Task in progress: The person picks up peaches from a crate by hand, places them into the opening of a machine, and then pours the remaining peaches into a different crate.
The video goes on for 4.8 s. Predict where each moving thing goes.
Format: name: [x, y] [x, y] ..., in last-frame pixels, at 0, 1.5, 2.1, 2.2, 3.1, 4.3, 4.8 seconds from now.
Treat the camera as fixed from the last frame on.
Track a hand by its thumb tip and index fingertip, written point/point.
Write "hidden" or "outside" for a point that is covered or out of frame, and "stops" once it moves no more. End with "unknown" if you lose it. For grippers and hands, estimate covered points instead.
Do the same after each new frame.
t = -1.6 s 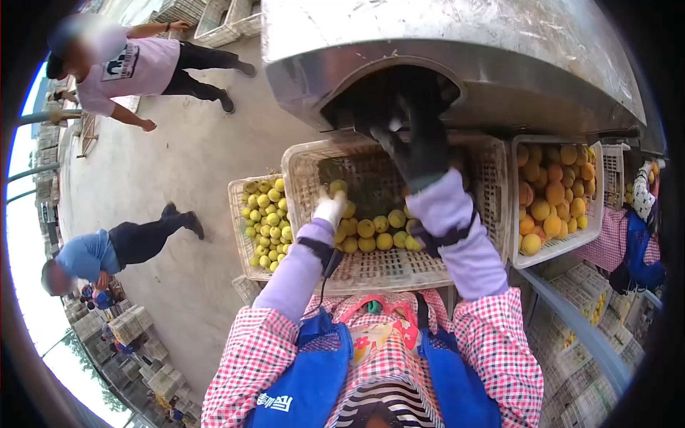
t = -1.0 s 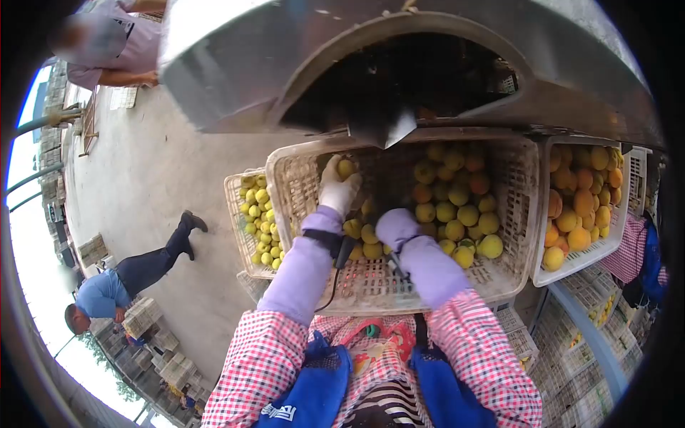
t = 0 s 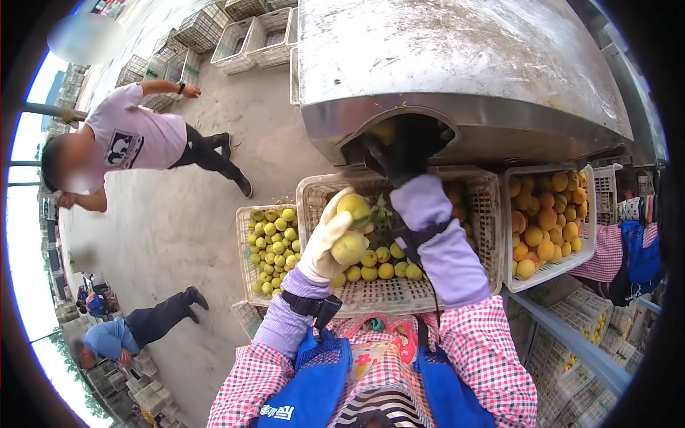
yellow-green peach: [349, 248] [363, 222] hidden hidden hidden hidden hidden
yellow peach: hidden hidden hidden hidden [370, 251] [368, 216] [378, 131]
left hand: [344, 217]/[351, 195] [342, 191]/[373, 188] [352, 239]/[342, 228] [359, 258]/[353, 237] [380, 271]/[387, 218] [355, 202]/[370, 182] [335, 224]/[335, 217]
right hand: [362, 145]/[384, 112] [355, 249]/[372, 200] [383, 170]/[394, 148] [387, 215]/[387, 205] [378, 258]/[398, 208] [367, 237]/[380, 187] [366, 139]/[386, 110]

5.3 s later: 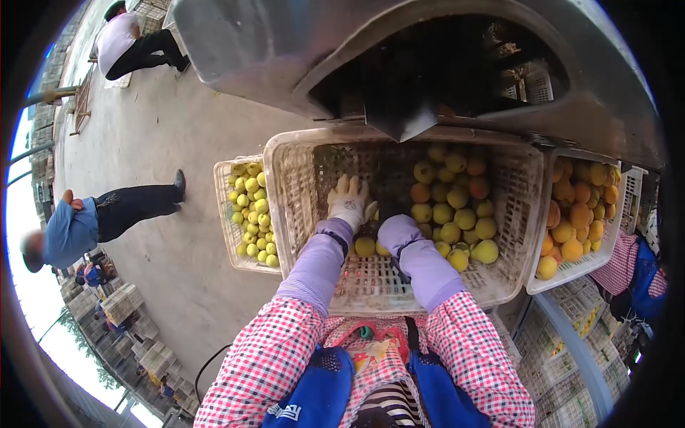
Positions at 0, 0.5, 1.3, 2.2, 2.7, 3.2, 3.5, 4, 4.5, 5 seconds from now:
yellow peach: hidden [414, 220] [394, 240] hidden hidden hidden hidden hidden hidden hidden
yellow-green peach: hidden [369, 198] [345, 317] [362, 215] [405, 85] [378, 160] [373, 155] hidden hidden hidden
golden yellow peach: hidden hidden hidden hidden hidden [351, 214] [372, 190] [391, 191] [349, 300] [323, 284]
yellow-green peach: hidden hidden hidden hidden hidden hidden hidden [397, 166] [362, 249] [337, 223]
yellow peach: hidden hidden hidden hidden hidden hidden hidden hidden [399, 267] [410, 125]
left hand: [375, 208]/[365, 183] [358, 178]/[374, 196] [327, 254]/[386, 205] [331, 211]/[352, 144] [343, 204]/[327, 194] [356, 207]/[360, 197] [362, 164]/[375, 164] [392, 168]/[401, 161] [354, 268]/[364, 209] [317, 239]/[335, 177]
right hand: [385, 238]/[384, 227] [399, 240]/[419, 198] [370, 278]/[410, 199] [345, 238]/[387, 172] [414, 181]/[461, 140] [375, 187]/[394, 147] [389, 177]/[393, 158] [386, 251]/[382, 234] [387, 301]/[428, 241] [395, 131]/[448, 92]

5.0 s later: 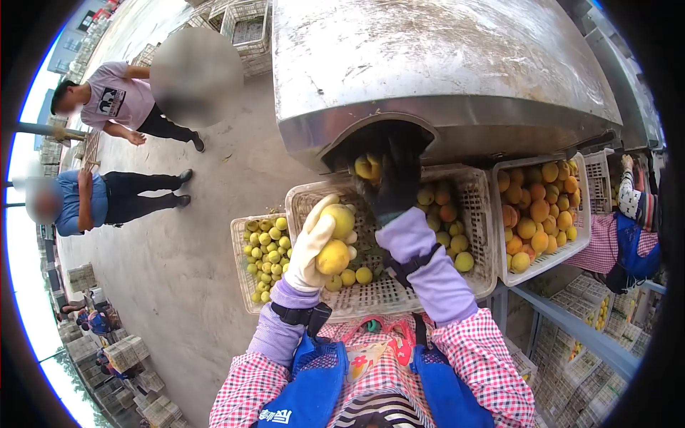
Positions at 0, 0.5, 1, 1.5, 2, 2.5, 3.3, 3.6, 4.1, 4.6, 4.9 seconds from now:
golden yellow peach: [332, 257] [328, 252] [352, 259] [341, 230] [366, 221] [368, 207] hidden hidden hidden hidden hidden
yellow-green peach: [337, 220] [339, 215] [372, 213] hidden hidden hidden hidden hidden hidden hidden hidden
yellow peach: hidden hidden hidden hidden hidden hidden hidden hidden [409, 222] [418, 242] [407, 238]
left hand: [327, 223]/[334, 200] [314, 218]/[329, 192] [345, 220]/[364, 202] [324, 201]/[339, 186] [345, 212]/[365, 201] [341, 195]/[362, 195] [347, 260]/[332, 260] [360, 269]/[342, 263] [353, 238]/[350, 226] [397, 223]/[394, 214] [387, 237]/[399, 232]
right hand: [363, 172]/[382, 147] [352, 206]/[377, 161] [362, 231]/[387, 193] [347, 147]/[368, 120] [371, 226]/[384, 189] [357, 227]/[382, 186] [369, 278]/[368, 275] [369, 281]/[372, 281] [417, 252]/[415, 242] [412, 256]/[418, 228] [389, 255]/[419, 211]

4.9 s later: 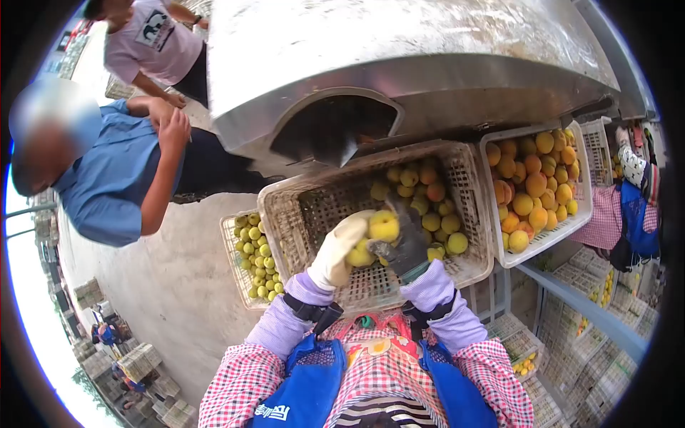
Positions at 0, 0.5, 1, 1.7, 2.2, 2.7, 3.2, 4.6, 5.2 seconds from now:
yellow peach: [383, 226] [343, 187] hidden hidden hidden hidden hidden hidden hidden
yellow-green peach: [360, 253] [312, 245] [302, 233] [338, 179] hidden hidden hidden hidden hidden
yellow-green peach: hidden hidden hidden hidden hidden hidden [338, 215] [326, 207] hidden
yellow-green peach: hidden hidden hidden hidden hidden hidden [328, 249] [308, 248] [305, 230]
left hand: [358, 227]/[375, 220] [294, 224]/[313, 208] [274, 210]/[301, 189] [276, 205]/[292, 189] [354, 223]/[348, 209] [377, 245]/[374, 218] [327, 236]/[337, 199] [302, 218]/[305, 190] [288, 207]/[296, 184]
right hand: [365, 245]/[395, 195] [328, 201]/[361, 161] [297, 230]/[312, 168] [324, 198]/[349, 160] [348, 168]/[355, 152] [384, 225]/[390, 223] [379, 225]/[372, 207] [312, 247]/[339, 175] [320, 175]/[330, 141]

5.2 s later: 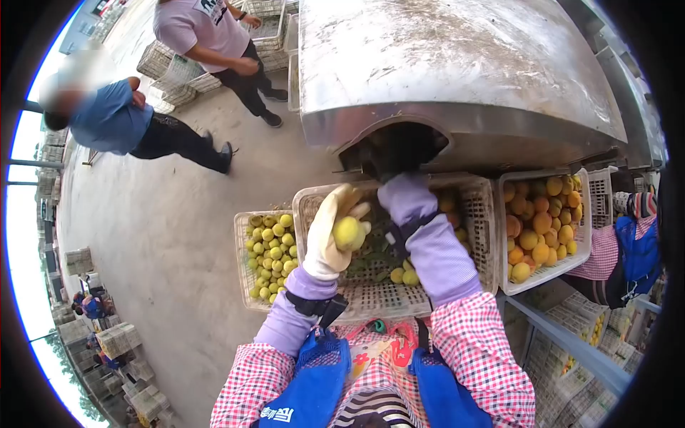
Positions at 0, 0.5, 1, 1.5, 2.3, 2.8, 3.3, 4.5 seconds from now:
yellow-green peach: [349, 233] [371, 212] [380, 167] [378, 186] hidden hidden hidden hidden
left hand: [339, 209]/[346, 191] [350, 199]/[373, 191] [345, 190]/[362, 182] [361, 179]/[367, 171] [310, 247]/[312, 238] [318, 243]/[313, 230] [391, 223]/[387, 205] [366, 208]/[360, 187]
right hand: [363, 187]/[377, 159] [363, 235]/[384, 193] [376, 184]/[399, 148] [370, 199]/[390, 165] [483, 277]/[496, 267] [490, 276]/[498, 264] [425, 240]/[425, 235] [385, 204]/[419, 173]

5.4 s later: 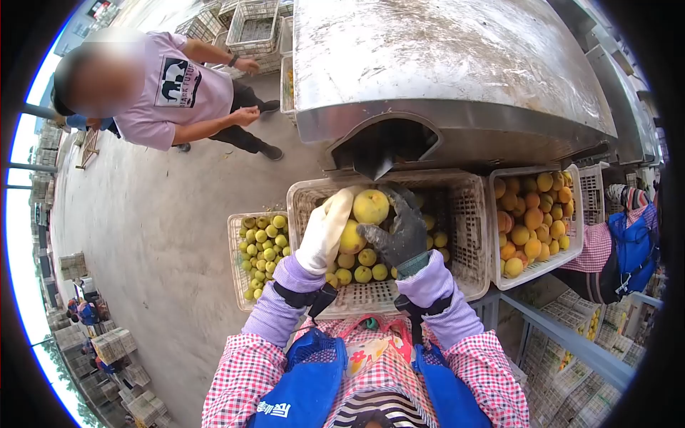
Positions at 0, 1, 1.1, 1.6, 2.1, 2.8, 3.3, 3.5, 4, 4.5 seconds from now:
yellow peach: [351, 236] [371, 217] [376, 212] [356, 196] [370, 142] hidden hidden hidden hidden hidden
pale green peach: hidden hidden hidden hidden hidden hidden [412, 218] [418, 219] [393, 225] [383, 194]
creased yellow peach: hidden hidden hidden hidden hidden hidden hidden hidden [358, 217] [344, 198]
yellow peach: hidden hidden hidden hidden hidden hidden hidden hidden [369, 249] [360, 232]
left hand: [350, 197]/[366, 189] [353, 212]/[364, 199] [361, 212]/[363, 195] [331, 193]/[351, 182] [329, 202]/[341, 196] [396, 209]/[382, 192] [393, 236]/[392, 214] [399, 226]/[394, 208] [350, 230]/[371, 202] [345, 214]/[355, 182]
right hand: [358, 229]/[385, 187] [368, 240]/[390, 197] [366, 232]/[393, 193] [338, 214]/[370, 172] [354, 154]/[372, 134] [420, 224]/[421, 225] [425, 221]/[410, 207] [405, 234]/[420, 197] [387, 254]/[401, 203] [373, 210]/[397, 176]

